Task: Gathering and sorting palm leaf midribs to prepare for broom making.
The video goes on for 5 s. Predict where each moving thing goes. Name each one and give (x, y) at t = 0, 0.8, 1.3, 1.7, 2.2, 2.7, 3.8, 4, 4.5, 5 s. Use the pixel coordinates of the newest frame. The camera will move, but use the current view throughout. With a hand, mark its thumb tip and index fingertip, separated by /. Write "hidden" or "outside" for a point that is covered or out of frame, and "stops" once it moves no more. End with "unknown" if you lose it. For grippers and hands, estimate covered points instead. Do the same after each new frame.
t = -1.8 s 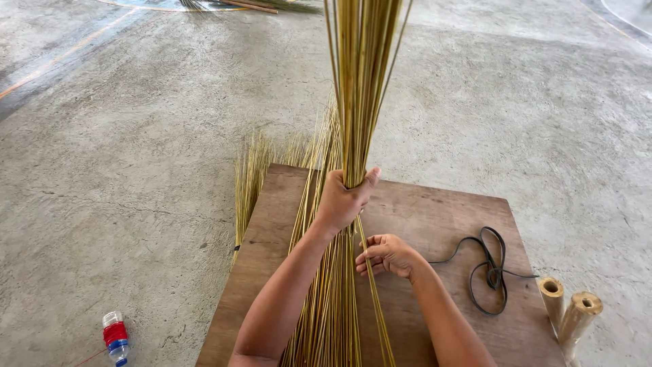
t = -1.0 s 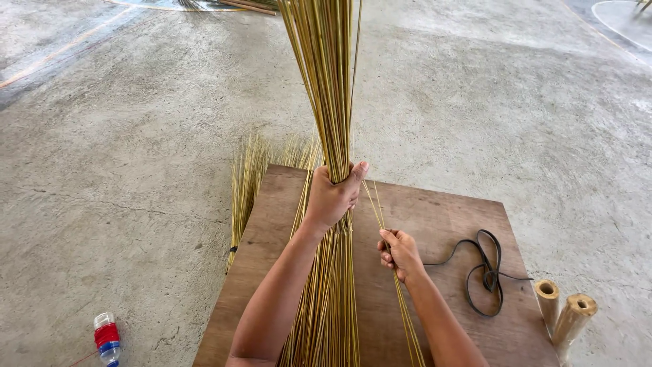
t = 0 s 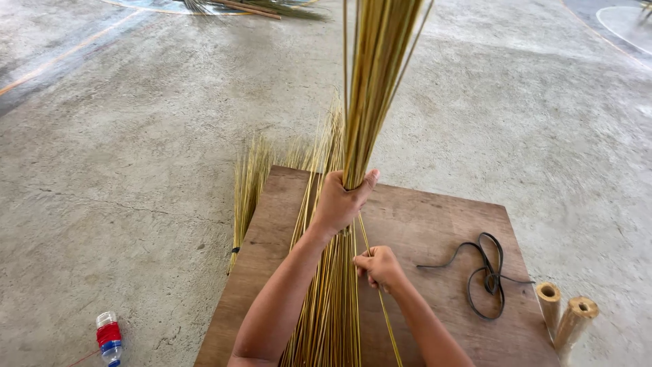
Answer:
large bundle of palm midribs: (369, 97) (366, 93) (417, 96) (440, 100) (507, 98) (500, 106) (518, 127) (522, 126) (477, 112) (500, 112)
small bunch of palm midribs: (375, 273) (396, 252) (474, 169) (507, 149) hidden hidden hidden hidden hidden hidden
left hand: (375, 174)/(364, 200) (374, 172)/(365, 197) (409, 191)/(412, 200) (426, 211)/(422, 214) (430, 214)/(422, 199) (419, 234)/(411, 235) (434, 222)/(426, 219) (434, 223)/(425, 226) (427, 211)/(420, 218) (424, 207)/(418, 219)
right hand: (355, 257)/(360, 265) (389, 233)/(383, 237) (468, 172)/(450, 201) (494, 158)/(468, 182) (423, 150)/(430, 152) (412, 177)/(414, 186) (388, 223)/(386, 217) (395, 222)/(390, 218) (368, 231)/(375, 221) (359, 249)/(363, 237)

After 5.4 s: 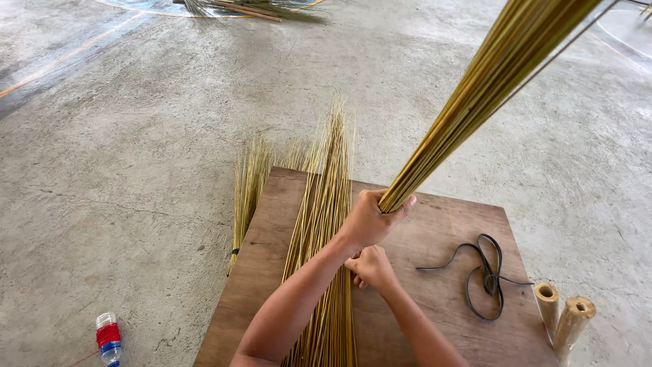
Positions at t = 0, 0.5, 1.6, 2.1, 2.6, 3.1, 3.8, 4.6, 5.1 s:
large bundle of palm midribs: (467, 112) (393, 103) (366, 103) (371, 105) (377, 106) (380, 108) (394, 106) (420, 110) (396, 107)
small bunch of palm midribs: hidden (355, 265) (377, 253) (380, 270) (376, 267) (387, 266) (369, 262) (366, 261) (400, 253)
left hand: (412, 203)/(407, 215) (387, 184)/(381, 203) (378, 180)/(368, 204) (376, 180)/(365, 204) (380, 182)/(369, 206) (379, 182)/(372, 200) (384, 183)/(373, 205) (390, 187)/(381, 205) (380, 184)/(377, 197)
right hand: (348, 260)/(355, 267) (346, 252)/(359, 263) (373, 244)/(372, 239) (356, 257)/(365, 264) (364, 259)/(373, 267) (371, 246)/(373, 253) (355, 265)/(363, 273) (355, 267)/(363, 273) (395, 237)/(392, 241)

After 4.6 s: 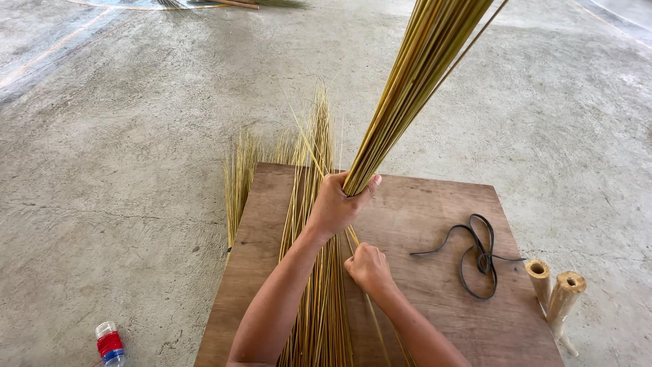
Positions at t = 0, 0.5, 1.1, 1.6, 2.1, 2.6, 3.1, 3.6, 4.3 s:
large bundle of palm midribs: (404, 100) (380, 98) (376, 97) (414, 97) (456, 100) (440, 108) (455, 111) (477, 113) (514, 144)
small bunch of palm midribs: (362, 255) (395, 244) (402, 230) (478, 110) hidden hidden hidden hidden hidden
left hand: (379, 180)/(371, 199) (369, 178)/(367, 192) (370, 177)/(368, 193) (408, 203)/(404, 206) (418, 208)/(409, 210) (393, 227)/(391, 220) (411, 222)/(405, 209) (416, 214)/(407, 211) (417, 220)/(410, 217)
right hand: (351, 262)/(360, 267) (389, 229)/(386, 232) (400, 210)/(393, 221) (433, 147)/(423, 133) (394, 146)/(398, 159) (378, 183)/(383, 194) (367, 225)/(373, 216) (356, 230)/(370, 221) (341, 253)/(349, 243)

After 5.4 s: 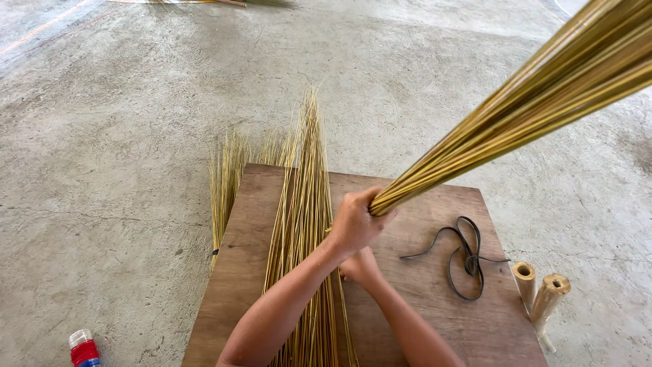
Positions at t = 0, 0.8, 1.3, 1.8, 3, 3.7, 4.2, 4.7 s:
large bundle of palm midribs: (494, 127) (392, 99) (373, 100) (392, 102) (399, 99) (421, 97) (453, 100) (447, 99)
small bunch of palm midribs: hidden (350, 261) (361, 247) (361, 248) (365, 254) (448, 170) hidden hidden
left hand: (396, 206)/(391, 204) (360, 173)/(360, 178) (357, 171)/(355, 181) (359, 174)/(358, 179) (362, 176)/(360, 178) (393, 189)/(390, 189) (399, 201)/(395, 188) (392, 209)/(389, 203)
right hand: (333, 246)/(338, 243) (343, 244)/(346, 250) (355, 230)/(352, 232) (356, 228)/(351, 232) (351, 249)/(361, 253) (432, 175)/(426, 198) (449, 143)/(420, 133) (376, 160)/(380, 166)

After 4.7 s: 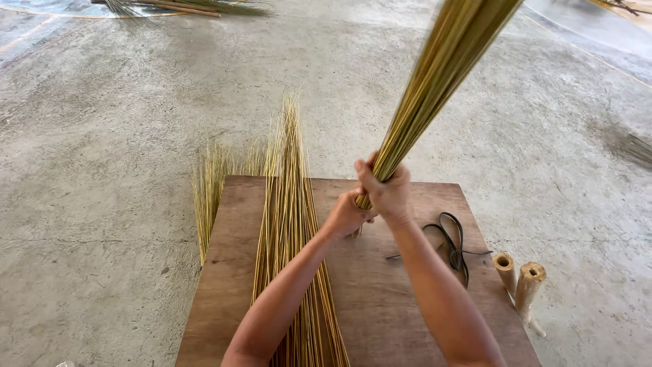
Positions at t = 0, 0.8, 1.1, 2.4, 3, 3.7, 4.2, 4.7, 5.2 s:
large bundle of palm midribs: (423, 102) (429, 111) (427, 109) (372, 103) (369, 100) (309, 103) (308, 101) (316, 101) (319, 104)
small bunch of palm midribs: hidden hidden hidden hidden (332, 262) (344, 267) (348, 256) (348, 253) (368, 243)
left hand: (378, 211)/(374, 206) (363, 237)/(365, 190) (387, 216)/(382, 206) (362, 189)/(357, 197) (359, 187)/(355, 192) (337, 171)/(329, 190) (335, 173)/(330, 188) (338, 174)/(329, 191) (335, 174)/(329, 185)
right hand: (358, 164)/(362, 170) (352, 204)/(352, 205) (343, 222)/(345, 214) (318, 241)/(328, 249) (326, 243)/(327, 248) (321, 262)/(332, 267) (340, 243)/(340, 247) (341, 242)/(341, 239) (355, 225)/(352, 229)

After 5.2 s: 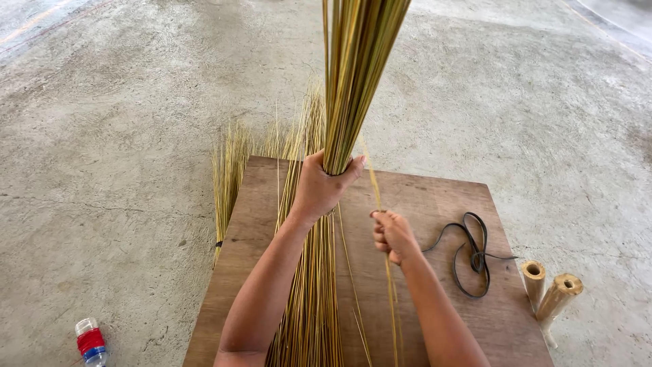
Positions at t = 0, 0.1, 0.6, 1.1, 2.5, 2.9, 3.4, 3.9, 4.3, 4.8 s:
large bundle of palm midribs: (351, 87) (354, 87) (359, 86) (332, 82) (474, 98) (489, 101) (483, 107) (435, 104) (429, 104) (404, 98)
small bunch of palm midribs: (385, 234) (395, 230) (372, 249) (375, 245) hidden hidden hidden hidden hidden hidden
left hand: (361, 161)/(354, 172) (362, 161)/(353, 172) (368, 161)/(358, 175) (360, 156)/(344, 177) (423, 212)/(409, 179) (415, 214)/(407, 205) (407, 224)/(400, 216) (410, 222)/(404, 189) (406, 211)/(398, 212) (396, 189)/(391, 200)
right hand: (373, 216)/(369, 220) (388, 207)/(382, 212) (350, 238)/(362, 243) (356, 239)/(373, 251) (427, 149)/(439, 116) (411, 155)/(413, 158) (393, 174)/(399, 176) (355, 220)/(363, 211) (356, 227)/(363, 217) (352, 227)/(357, 212)

